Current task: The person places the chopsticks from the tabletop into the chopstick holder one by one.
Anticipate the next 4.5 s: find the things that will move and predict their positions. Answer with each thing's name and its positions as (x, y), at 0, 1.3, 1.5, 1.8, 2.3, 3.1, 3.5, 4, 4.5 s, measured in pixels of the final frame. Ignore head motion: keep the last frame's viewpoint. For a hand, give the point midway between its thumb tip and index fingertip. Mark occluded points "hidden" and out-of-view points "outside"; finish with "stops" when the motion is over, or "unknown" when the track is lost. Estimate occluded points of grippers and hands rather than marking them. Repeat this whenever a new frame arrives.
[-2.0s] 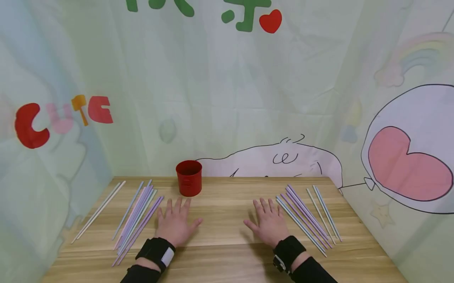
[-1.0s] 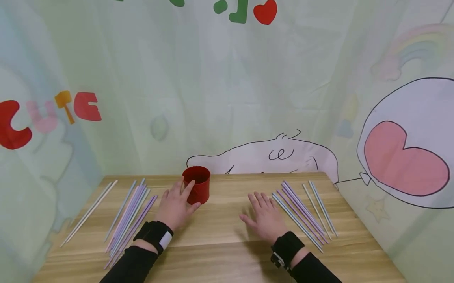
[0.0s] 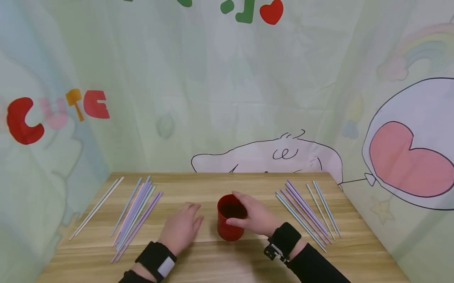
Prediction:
purple chopstick: (140, 227) (161, 213) (170, 203) (181, 170) (204, 175) (218, 200) (220, 202) stops
left hand: (193, 210) (160, 195) (165, 181) (170, 156) (191, 159) (205, 184) (205, 188) (171, 196) (145, 203)

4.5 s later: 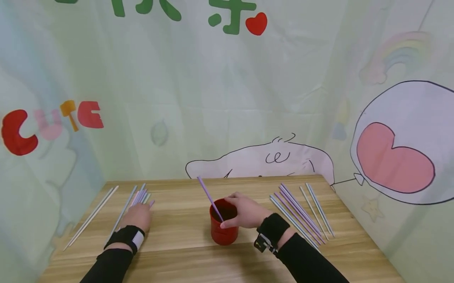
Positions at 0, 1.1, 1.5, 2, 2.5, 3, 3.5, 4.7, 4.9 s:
purple chopstick: hidden (144, 228) (155, 215) (172, 182) (185, 175) (199, 187) (210, 198) (215, 205) (215, 205)
left hand: (140, 209) (150, 210) (155, 194) (159, 166) (167, 157) (179, 167) (193, 180) (163, 195) (144, 202)

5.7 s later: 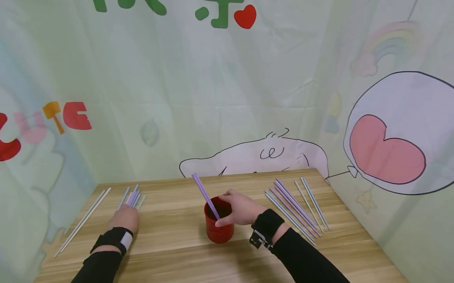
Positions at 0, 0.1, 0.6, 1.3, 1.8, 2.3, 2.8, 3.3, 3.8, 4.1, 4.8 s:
pale green chopstick: (130, 225) (131, 225) (138, 230) (147, 213) (158, 177) (176, 171) (190, 180) (200, 193) (205, 199) (207, 203) (209, 204)
left hand: (126, 213) (129, 214) (139, 214) (145, 193) (146, 165) (161, 158) (176, 167) (186, 179) (191, 186) (193, 190) (179, 192)

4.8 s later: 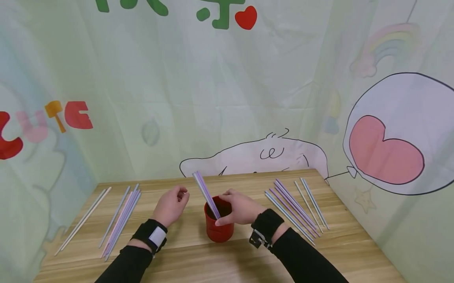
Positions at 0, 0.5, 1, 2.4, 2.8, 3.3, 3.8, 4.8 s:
blue chopstick: (123, 226) hidden hidden (143, 229) (147, 224) (163, 203) (169, 173) (193, 185)
left hand: (179, 192) (141, 202) (127, 212) (142, 212) (150, 208) (153, 180) (155, 159) (178, 169)

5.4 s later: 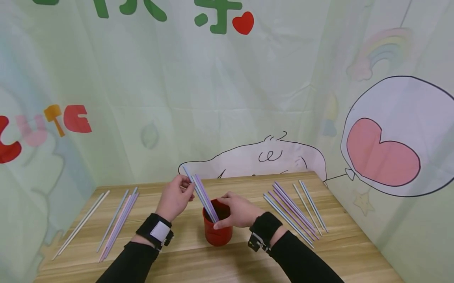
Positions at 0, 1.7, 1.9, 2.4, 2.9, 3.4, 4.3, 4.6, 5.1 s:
blue chopstick: (201, 197) (207, 206) stops
purple chopstick: (121, 226) hidden hidden hidden (126, 227) (135, 230) (154, 195) (161, 178) (174, 174)
left hand: (186, 182) (125, 210) (119, 214) (120, 215) (126, 216) (135, 213) (145, 183) (149, 166) (162, 162)

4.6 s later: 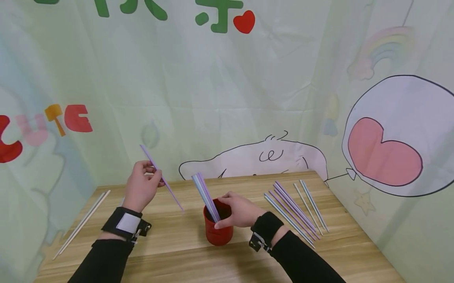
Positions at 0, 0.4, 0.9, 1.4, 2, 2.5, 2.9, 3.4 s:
purple chopstick: (162, 178) (175, 174) (187, 179) (196, 191) (203, 201) (207, 205) stops
left hand: (149, 166) (163, 162) (174, 167) (182, 177) (189, 189) (183, 194) (162, 201) (129, 209)

